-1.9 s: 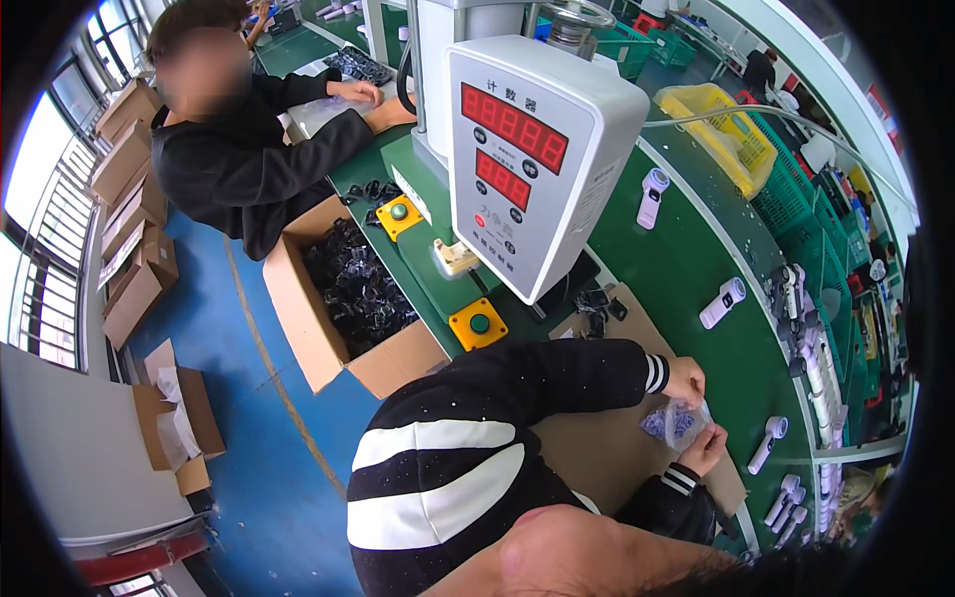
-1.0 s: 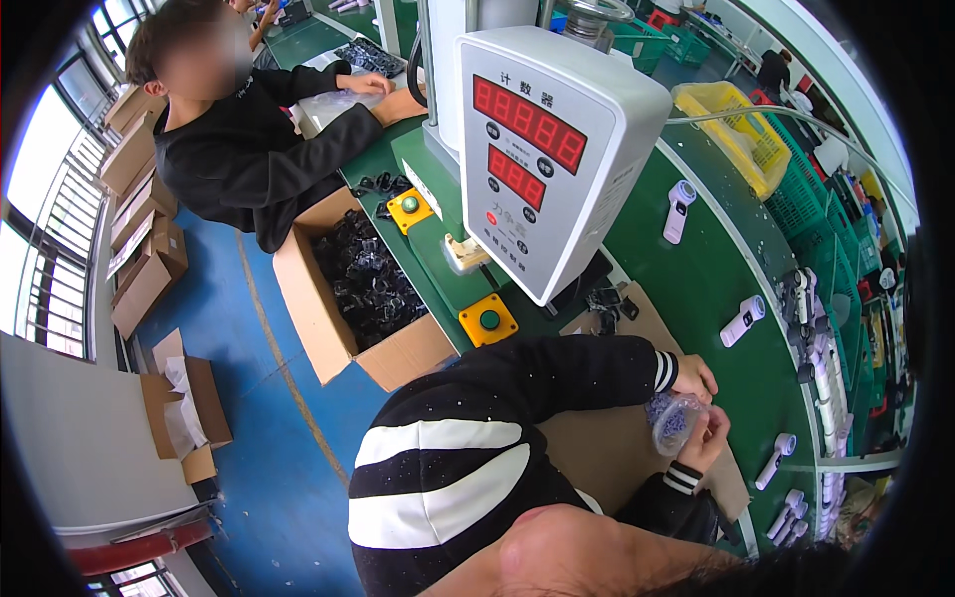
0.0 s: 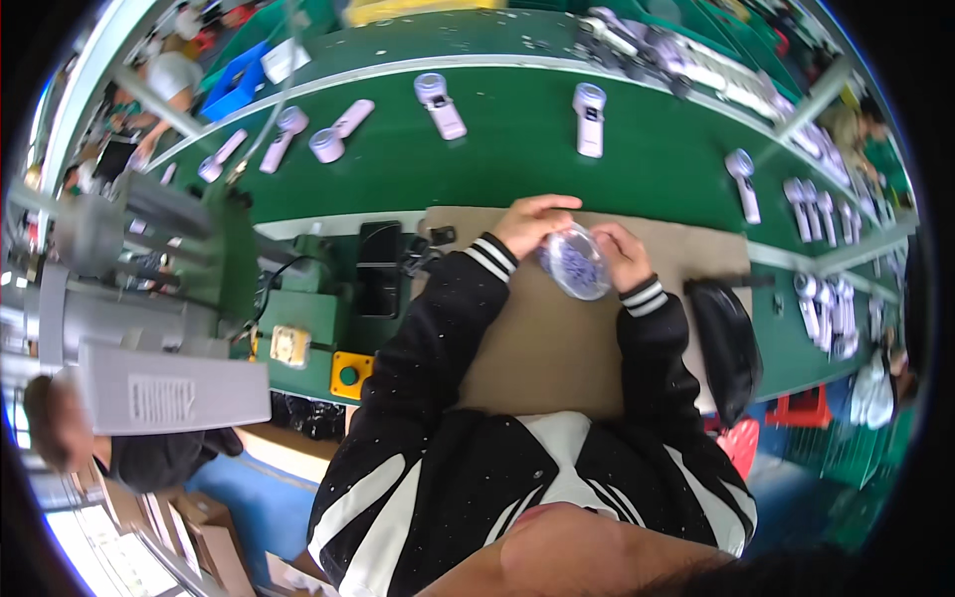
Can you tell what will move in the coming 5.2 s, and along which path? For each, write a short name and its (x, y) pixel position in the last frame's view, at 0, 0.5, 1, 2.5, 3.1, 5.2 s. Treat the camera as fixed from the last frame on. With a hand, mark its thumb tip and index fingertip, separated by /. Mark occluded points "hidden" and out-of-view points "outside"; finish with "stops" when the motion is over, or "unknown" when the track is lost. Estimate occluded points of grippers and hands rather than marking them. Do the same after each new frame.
clear plastic bag of purple parts: (575, 263) (581, 258) (567, 243) (564, 234) (575, 270) (580, 220)
left hand: (566, 223)/(576, 207) (561, 222)/(564, 223) (544, 200)/(551, 195) (538, 205)/(545, 184) (573, 229)/(576, 212) unknown
right hand: (600, 241)/(593, 237) (605, 237)/(601, 232) (597, 240)/(589, 231) (588, 246)/(585, 238) (591, 235)/(589, 225) (615, 166)/(622, 168)

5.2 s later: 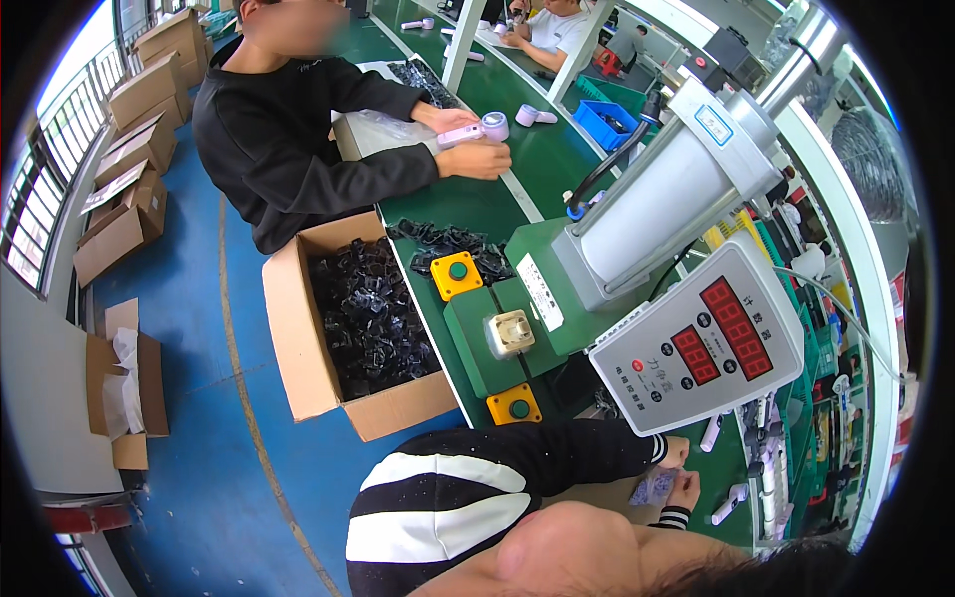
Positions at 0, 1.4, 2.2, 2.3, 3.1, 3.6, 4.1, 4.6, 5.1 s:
clear plastic bag of purple parts: (655, 485) (655, 557) stops
lilac handheld fan: (759, 398) (759, 398) (728, 419) (727, 418) (619, 509) (627, 504) stops
small black cover plate: hidden hidden hidden hidden hidden (623, 372) (629, 405) (646, 458) (622, 480)
right hand: (701, 484)/(700, 488) (662, 572)/(673, 571) (661, 552)/(665, 546) (664, 556)/(668, 551) (671, 576)/(672, 570) (635, 514)/(639, 512) (611, 497)/(614, 494) (609, 488)/(618, 482) (624, 489)/(629, 490)

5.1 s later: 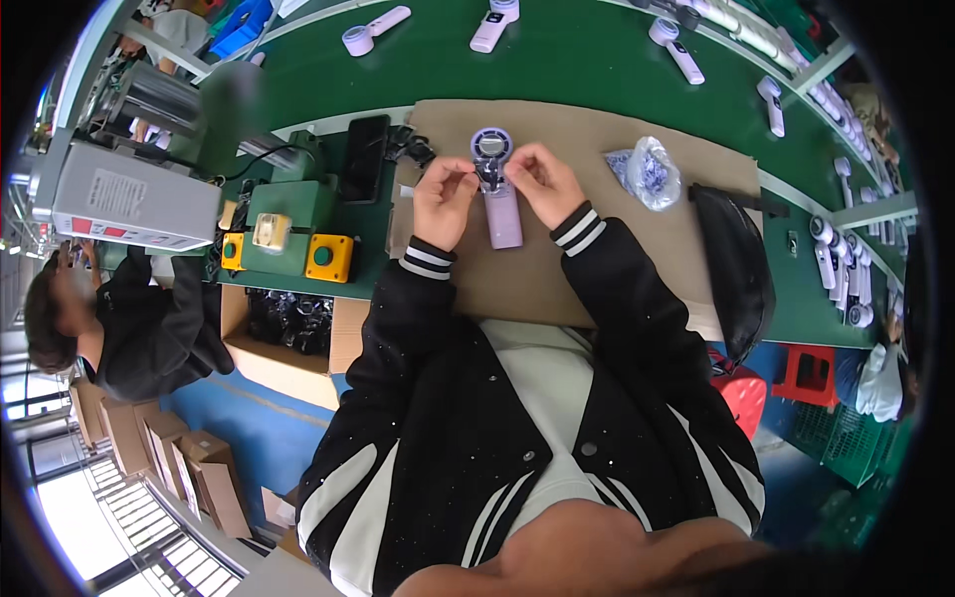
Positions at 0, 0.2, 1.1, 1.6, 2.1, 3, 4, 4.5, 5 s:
lilac handheld fan: (498, 191) (498, 191) (515, 168) (533, 159) (523, 157) (560, 67) (541, 47) stops
lilac handheld fan: (375, 30) (375, 30) (375, 30) (375, 30) (375, 30) (375, 30) (481, 30) (491, 181) (480, 172)
small black cover plate: (489, 175) (491, 174) (517, 166) (527, 161) (519, 166) (563, 67) (539, 42) stops
left hand: (478, 186)/(477, 169) (483, 191)/(479, 177) (509, 192)/(501, 167) (528, 182)/(525, 149) (522, 181)/(517, 147) (556, 73)/(553, 70) (468, 52)/(456, 39) (467, 153)/(495, 131) (399, 160)/(398, 137)
right hand: (510, 176)/(515, 170) (505, 189)/(510, 188) (523, 186)/(527, 156) (549, 175)/(547, 153) (544, 171)/(542, 148) (614, 124)/(612, 105) (654, 190)/(654, 187) (658, 173)/(655, 178) (693, 158)/(686, 157)

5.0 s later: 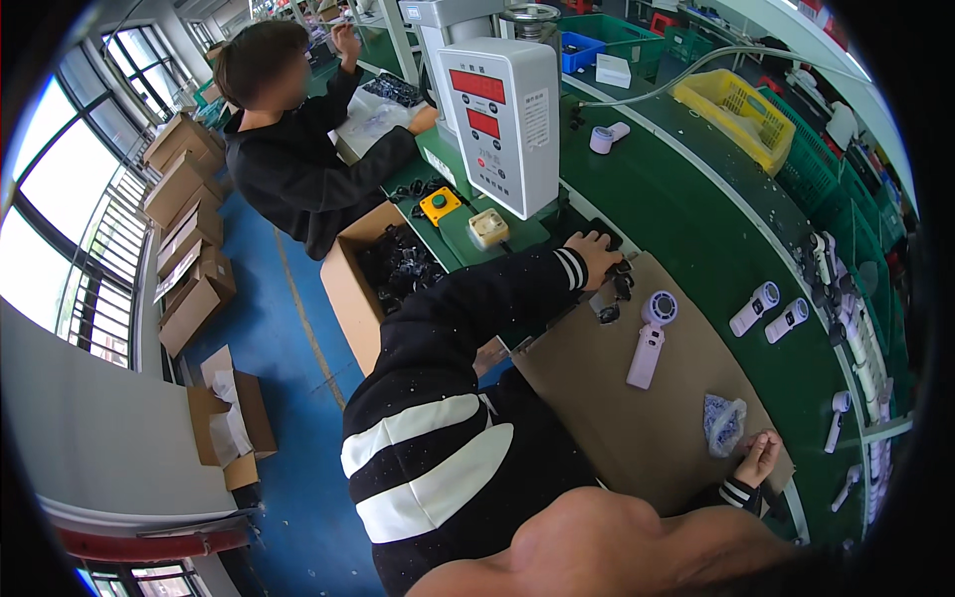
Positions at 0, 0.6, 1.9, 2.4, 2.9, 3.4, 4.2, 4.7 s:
small black cover plate: hidden hidden (646, 343) (630, 340) (627, 331) (637, 333) stops
left hand: (599, 273)/(612, 258) (598, 275)/(605, 268) (636, 344)/(651, 332) (621, 344)/(636, 326) (620, 333)/(631, 315) (628, 333)/(633, 315) (636, 335)/(638, 321) (634, 332)/(630, 320)
right hand: (762, 437)/(758, 434) (686, 391)/(686, 381) (668, 367)/(660, 360) (644, 370)/(645, 366) (649, 346)/(649, 340) (662, 345)/(667, 339) (649, 343)/(657, 338) (647, 344)/(654, 342)

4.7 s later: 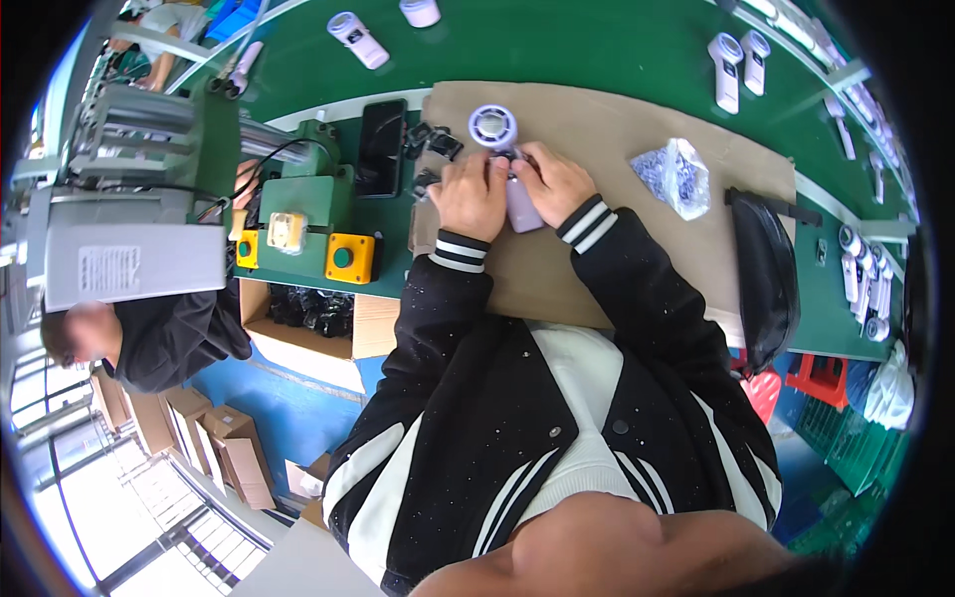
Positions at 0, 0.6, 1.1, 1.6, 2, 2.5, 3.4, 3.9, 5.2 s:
clear plastic bag of purple parts: (673, 178) (673, 178) (673, 178) hidden hidden hidden (681, 140) (688, 153) (684, 175)
lilac handheld fan: (507, 170) (616, 111) (580, 75) (582, 10) (710, 53) stops
lilac handheld fan: (421, 10) (421, 10) (421, 10) (421, 10) (450, 8) outside (552, 151) stops
small black cover plate: (504, 160) (549, 120) (587, 88) (585, 9) hidden hidden (726, 56) stops
left hand: (498, 167)/(486, 158) (586, 127)/(581, 106) (560, 95)/(552, 75) (587, 125)/(575, 92) (575, 130)/(572, 120) (562, 114)/(557, 92) (575, 147)/(560, 128) (445, 137)/(436, 117) (430, 137)/(425, 114)
right hand: (523, 166)/(529, 156) (621, 128)/(615, 105) (589, 112)/(580, 97) (585, 30)/(588, 10) (509, 12)/outside outside (694, 159)/(689, 146) (696, 156)/(696, 148) (580, 139)/(574, 133)

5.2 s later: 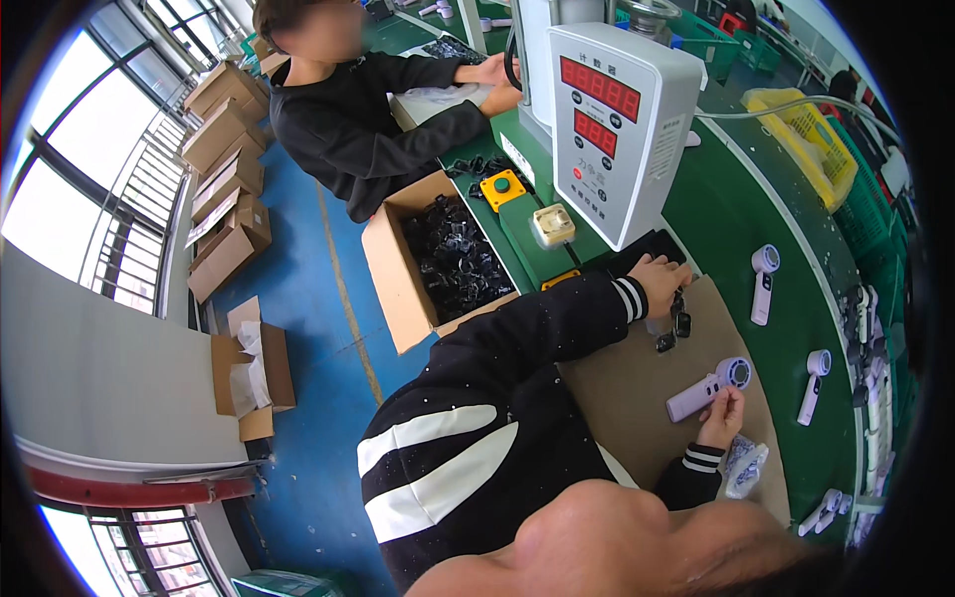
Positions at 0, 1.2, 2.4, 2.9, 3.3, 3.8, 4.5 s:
lilac handheld fan: (709, 391) (709, 391) (755, 395) (767, 407) (764, 390) (755, 301) (795, 352)
small black cover plate: hidden (766, 364) (793, 442) (793, 456) (776, 403) (761, 298) (798, 353)
left hand: (667, 294)/(682, 281) (702, 354)/(719, 339) (722, 378)/(733, 364) (726, 384)/(741, 366) (728, 381)/(737, 368) (729, 391)/(740, 338) (728, 373)/(748, 324)
right hand: (725, 394)/(724, 386) (711, 385)/(722, 382) (728, 388)/(736, 380) (733, 390)/(743, 385) (724, 392)/(732, 384) (748, 320)/(747, 319) (726, 240)/(735, 211)

